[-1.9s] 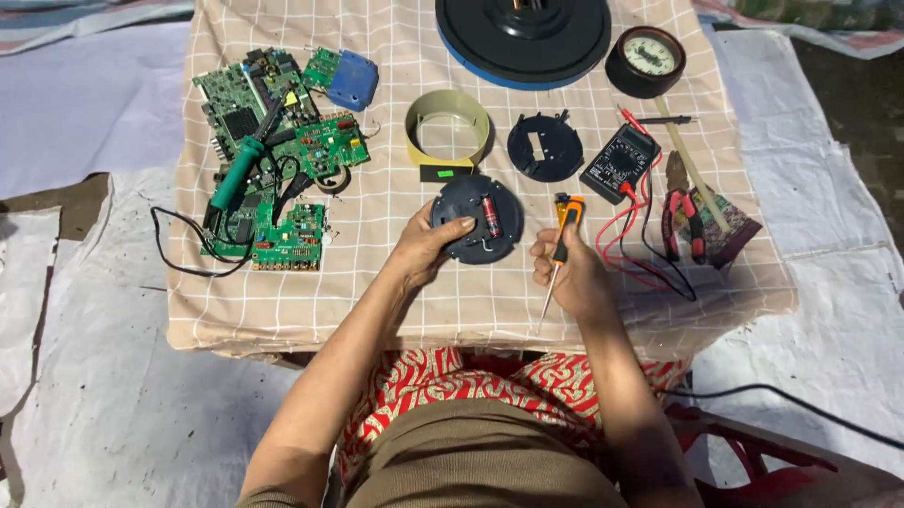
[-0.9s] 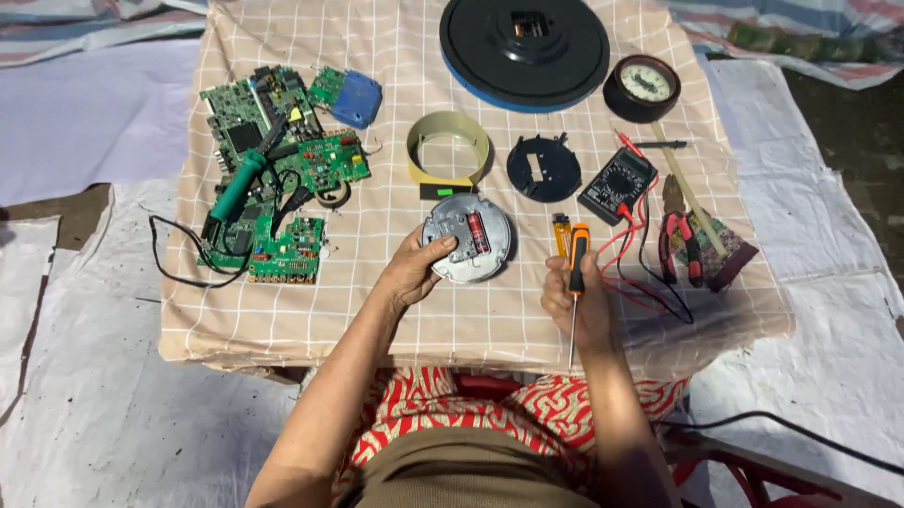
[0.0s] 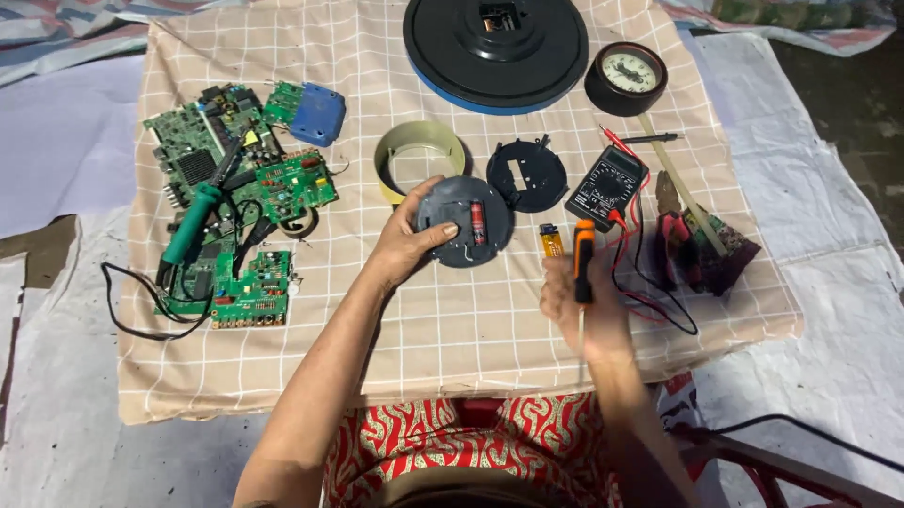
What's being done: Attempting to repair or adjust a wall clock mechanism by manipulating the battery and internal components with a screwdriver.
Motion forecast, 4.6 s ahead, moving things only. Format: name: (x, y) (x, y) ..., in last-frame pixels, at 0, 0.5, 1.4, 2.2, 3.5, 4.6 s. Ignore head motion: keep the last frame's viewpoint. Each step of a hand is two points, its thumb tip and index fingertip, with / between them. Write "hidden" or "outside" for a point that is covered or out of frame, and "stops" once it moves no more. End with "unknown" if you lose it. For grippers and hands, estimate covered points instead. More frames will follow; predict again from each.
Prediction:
round dark clock mechanism with red battery: (465, 222) (449, 193) stops
orange and black screwdriver: (583, 289) (578, 139) (554, 172) (547, 182) stops
left hand: (460, 228)/(440, 173) (443, 197)/(415, 150) (450, 217)/(431, 165) stops
right hand: (596, 254)/(553, 259) (588, 108)/(577, 103) (592, 148)/(575, 155) (572, 168)/(569, 163) (557, 169)/(591, 133) (551, 169)/(613, 124)

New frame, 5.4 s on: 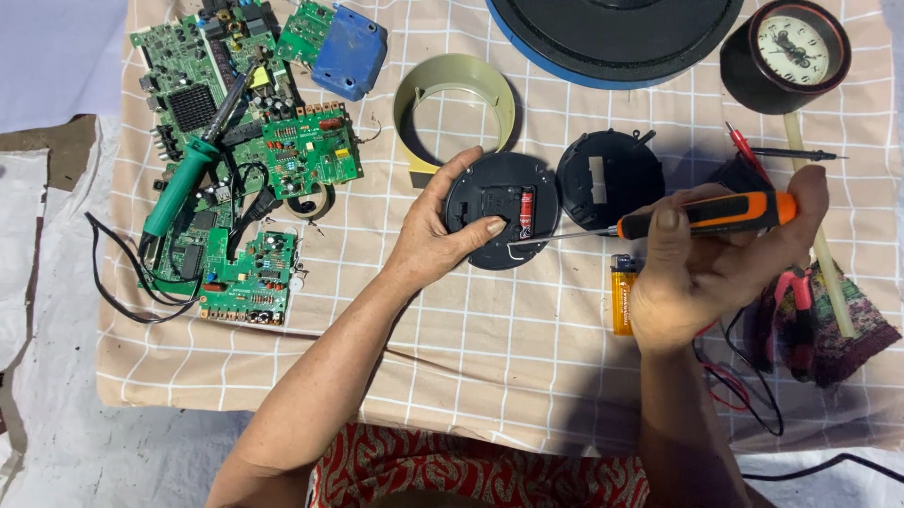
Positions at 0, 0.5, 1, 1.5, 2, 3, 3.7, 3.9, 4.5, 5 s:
round dark clock mechanism with red battery: (501, 210) (501, 210) (503, 202) (503, 209) (502, 203) (498, 199) (497, 197) stops
orange and black screwdriver: (650, 223) (644, 221) (646, 213) (646, 219) (648, 226) (654, 229) (661, 208) (627, 205) (600, 208) (594, 213)
left hand: (499, 229)/(477, 152) (497, 229)/(477, 154) (498, 226)/(476, 150) (502, 227)/(477, 149) (499, 224)/(470, 148) (494, 220)/(465, 145) (487, 215)/(462, 143) stops
right hand: (677, 204)/(805, 170) (669, 206)/(781, 165) (672, 215)/(799, 166) (664, 204)/(810, 173) (661, 216)/(817, 189) (685, 215)/(816, 188) (722, 192)/(777, 165) (693, 187)/(706, 180) (655, 189)/(675, 177) (649, 191)/(673, 175)

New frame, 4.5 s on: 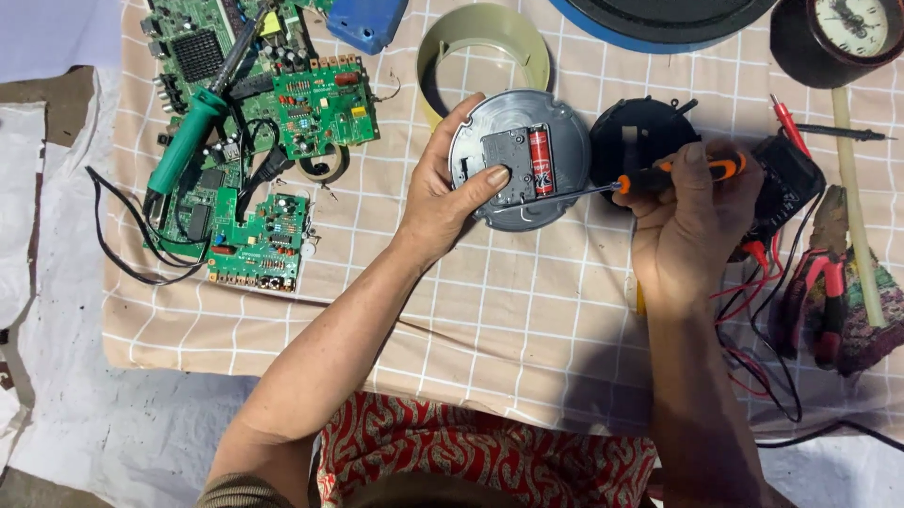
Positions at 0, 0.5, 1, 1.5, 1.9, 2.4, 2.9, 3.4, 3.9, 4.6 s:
orange and black screwdriver: (631, 183) (626, 188) (623, 189) (621, 188) (674, 181) (659, 187) (669, 182) (671, 183) (690, 177) (677, 178)
right hand: (696, 164)/(717, 151) (690, 166)/(716, 149) (686, 164)/(716, 146) (679, 166)/(712, 145) (758, 151)/(773, 145) (732, 154)/(764, 143) (746, 152)/(776, 139) (748, 150)/(779, 137) (768, 147)/(793, 144) (760, 131)/(787, 137)

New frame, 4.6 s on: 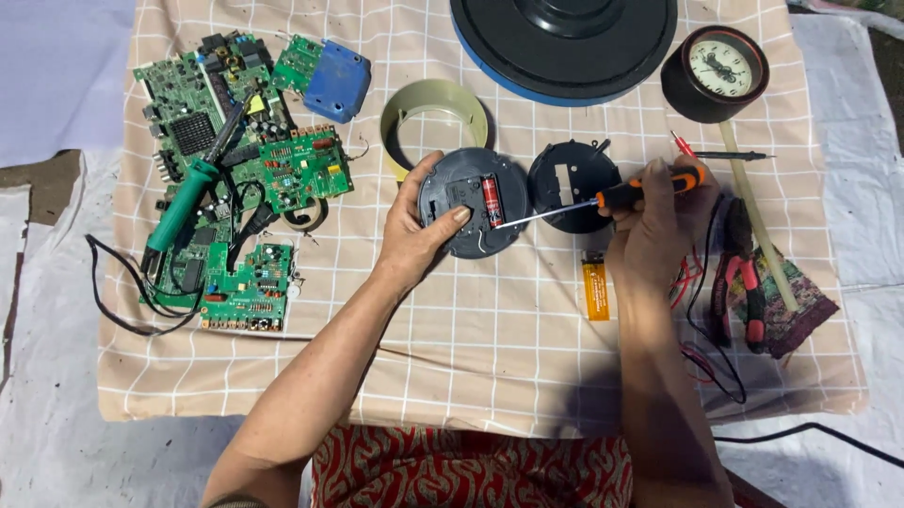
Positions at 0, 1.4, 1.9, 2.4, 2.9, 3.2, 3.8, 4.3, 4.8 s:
orange and black screwdriver: (609, 200) (633, 226) (624, 244) (621, 245) (601, 251) (594, 250) (579, 253) (584, 260) (606, 260)
right hand: (662, 158)/(684, 162) (698, 205)/(739, 184) (679, 238)/(738, 220) (669, 241)/(733, 225) (649, 272)/(708, 224) (605, 250)/(680, 251) (570, 244)/(596, 256) (589, 263)/(636, 267) (631, 267)/(730, 273)

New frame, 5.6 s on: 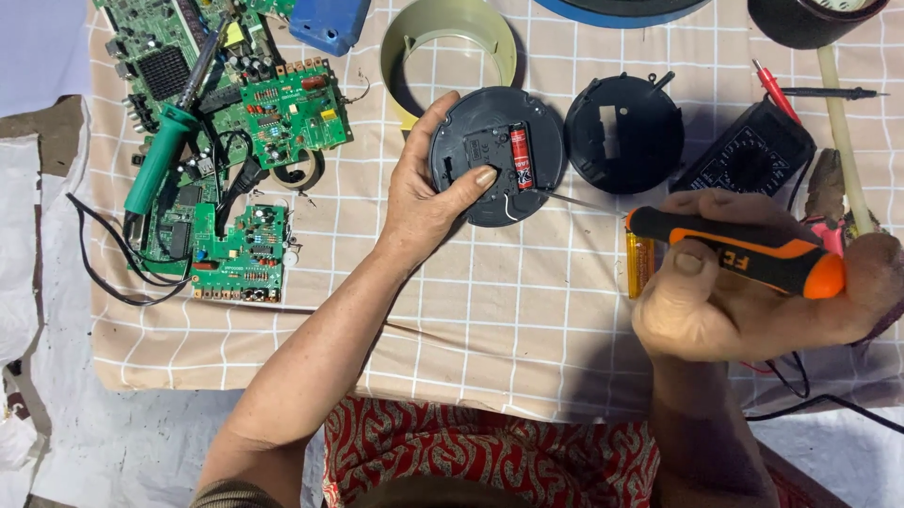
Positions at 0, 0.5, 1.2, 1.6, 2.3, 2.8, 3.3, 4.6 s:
orange and black screwdriver: (672, 230) (666, 229) (663, 220) (675, 228) (666, 223) (653, 226) (650, 217) (684, 198)
right hand: (701, 234)/(871, 240) (689, 238)/(845, 223) (657, 202)/(853, 220) (684, 212)/(849, 223) (688, 215)/(845, 209) (666, 224)/(827, 203) (643, 213)/(840, 196) (713, 208)/(890, 196)

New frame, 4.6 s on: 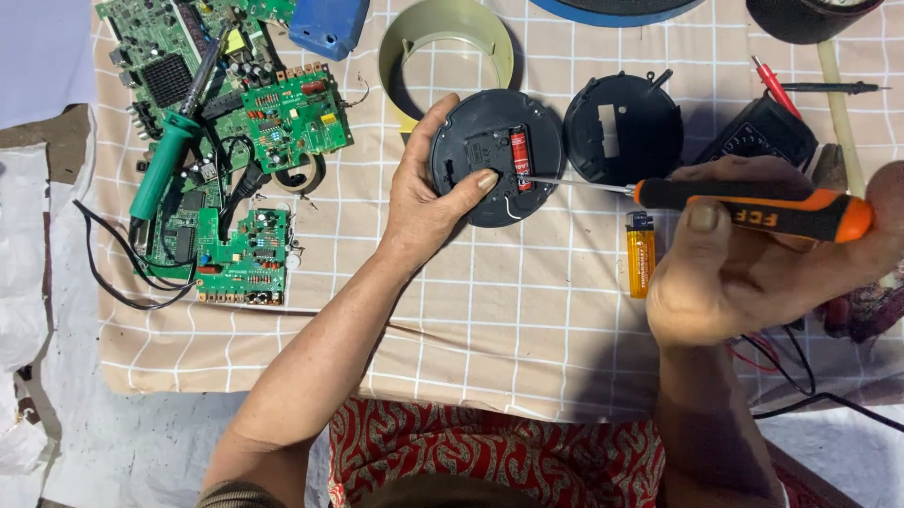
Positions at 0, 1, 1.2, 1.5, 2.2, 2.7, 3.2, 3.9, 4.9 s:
round dark clock mechanism with red battery: (497, 158) (499, 161) (498, 159) (497, 160) (496, 152) (498, 149) (507, 162) (506, 203) (492, 208)
orange and black screwdriver: (678, 196) (671, 194) (666, 203) (672, 195) (777, 156) (755, 166) (707, 166) (708, 166) (695, 165)
left hand: (491, 182)/(451, 102) (492, 182)/(455, 104) (491, 182)/(451, 102) (492, 185)/(453, 103) (484, 175)/(451, 96) (491, 173)/(454, 90) (501, 184)/(466, 97) (503, 218)/(480, 144) (493, 216)/(459, 137)
right hand: (708, 205)/(881, 190) (694, 207)/(866, 175) (695, 210)/(854, 191) (695, 204)/(879, 194) (810, 103)/outside (728, 127)/(783, 61) (681, 130)/(726, 71) (681, 133)/(722, 81) (666, 123)/(704, 82)

